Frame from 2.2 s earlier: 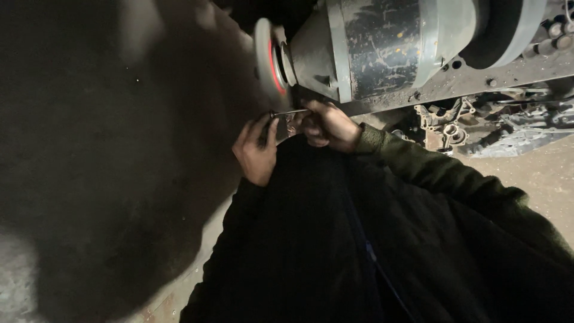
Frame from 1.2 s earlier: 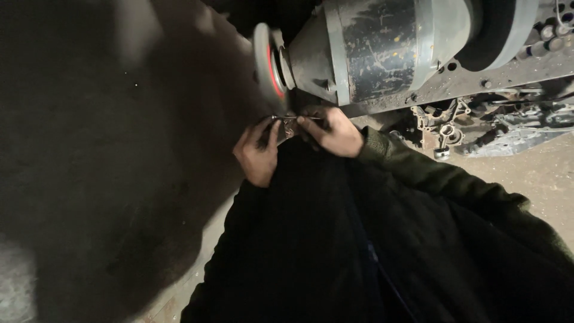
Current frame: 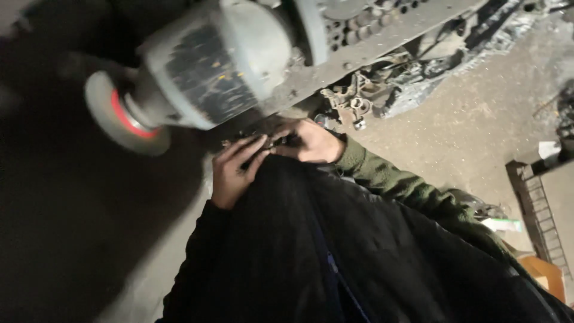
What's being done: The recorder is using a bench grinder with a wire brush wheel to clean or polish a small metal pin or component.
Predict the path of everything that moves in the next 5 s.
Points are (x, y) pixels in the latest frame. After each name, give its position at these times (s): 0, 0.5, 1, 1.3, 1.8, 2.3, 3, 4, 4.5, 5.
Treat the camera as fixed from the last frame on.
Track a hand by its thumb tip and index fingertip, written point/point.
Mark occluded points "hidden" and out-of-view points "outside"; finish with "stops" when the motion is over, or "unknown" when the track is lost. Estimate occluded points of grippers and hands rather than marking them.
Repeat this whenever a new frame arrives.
metal engine valve: (273, 143) (448, 84) (515, 0) outside outside outside outside stops
metal engine valve: hidden hidden hidden hidden hidden hidden (463, 29) (267, 153) (246, 152) (260, 141)
thin white wire: hidden outside outside outside outside outside outside outside (345, 20) hidden
left hand: (262, 149)/(261, 135) (351, 120)/(355, 109) (364, 109)/(360, 103) (351, 105)/(333, 121) (331, 106)/(327, 125) (354, 113)/(341, 123) (344, 125)/(330, 132) (261, 166)/(258, 156) (244, 160)/(239, 155) (275, 152)/(270, 147)
right hand: (276, 153)/(265, 142) (402, 105)/(402, 90) (459, 34)/(460, 25) outside outside outside (456, 37)/(452, 41) (275, 166)/(265, 157) (341, 45)/(347, 43) outside

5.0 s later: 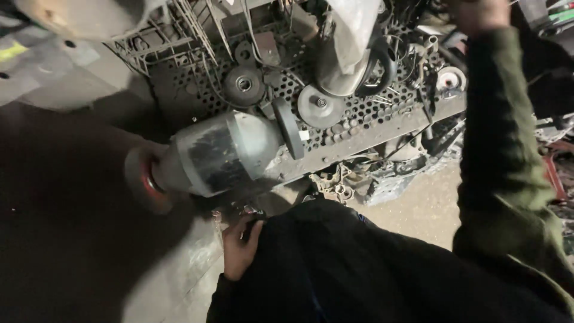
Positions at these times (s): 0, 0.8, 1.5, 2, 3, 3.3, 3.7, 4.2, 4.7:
metal engine valve: (248, 211) (267, 212) (192, 221) (174, 231) (166, 215) stops
left hand: (259, 221)/(256, 216) (271, 217)/(264, 211) (178, 229)/(181, 219) (160, 224)/(168, 225) (154, 215)/(156, 213) stops
right hand: (439, 6)/(445, 6) (429, 54)/(448, 46) (201, 232)/(196, 225) (180, 234)/(184, 229) (178, 224)/(179, 218) (173, 225)/(178, 220) (174, 226)/(184, 225) (176, 228)/(183, 224) (175, 227)/(177, 227)

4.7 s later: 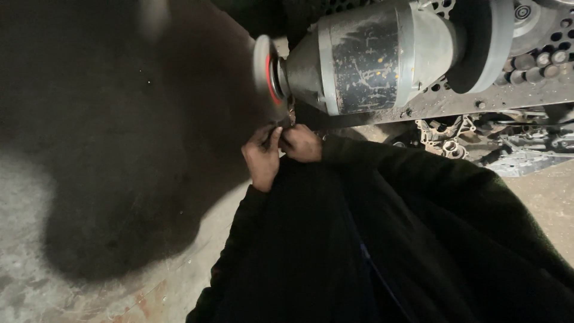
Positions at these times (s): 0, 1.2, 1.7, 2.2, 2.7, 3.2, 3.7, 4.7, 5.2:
left hand: (279, 127)/(274, 125) (278, 128)/(275, 123) (277, 128)/(279, 126) (277, 127)/(277, 125) (277, 127)/(279, 124) (277, 127)/(277, 124) (277, 124)/(275, 123) (278, 126)/(282, 124) (279, 124)/(289, 122)

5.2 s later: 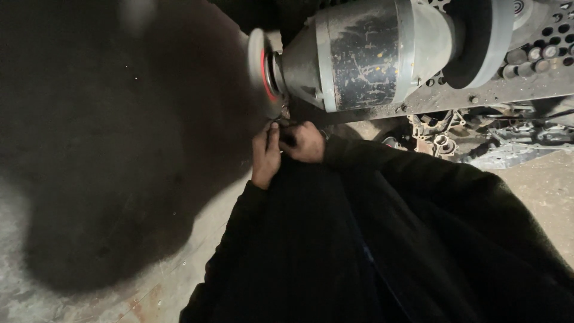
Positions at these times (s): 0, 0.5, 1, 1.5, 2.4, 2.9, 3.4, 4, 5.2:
left hand: (275, 124)/(285, 122) (276, 126)/(285, 124) (279, 126)/(279, 122) (277, 125)/(272, 124) (279, 134)/(272, 118) (274, 133)/(268, 122) stops
right hand: (280, 146)/(278, 138) (279, 145)/(283, 138) (280, 145)/(279, 137) (279, 144)/(277, 140) (288, 122)/(286, 120) (293, 115)/(289, 131) (298, 114)/(298, 131) stops

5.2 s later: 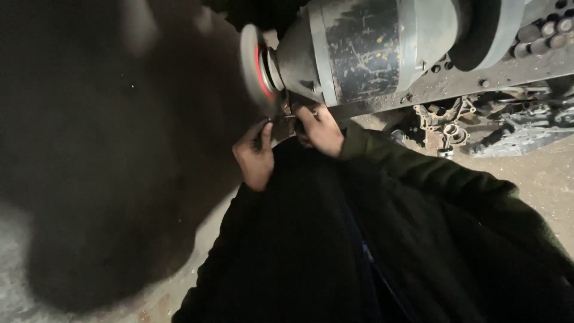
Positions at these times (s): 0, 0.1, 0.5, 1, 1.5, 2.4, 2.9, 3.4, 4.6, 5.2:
right hand: (296, 108)/(295, 127) (296, 109)/(293, 122) (295, 111)/(293, 126) (297, 111)/(297, 126) (297, 113)/(296, 130) (293, 114)/(300, 135) (294, 111)/(293, 132) (293, 112)/(293, 134) (291, 122)/(293, 133) (293, 116)/(289, 132)

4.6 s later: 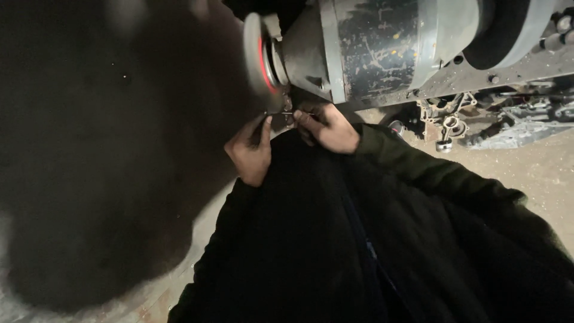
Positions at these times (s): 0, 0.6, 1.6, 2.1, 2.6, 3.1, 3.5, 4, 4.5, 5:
right hand: (295, 117)/(297, 129) (298, 111)/(292, 127) (299, 108)/(300, 124) (302, 105)/(297, 126) (303, 103)/(296, 127) (306, 99)/(299, 125) (300, 102)/(297, 122) (305, 100)/(300, 122) stops

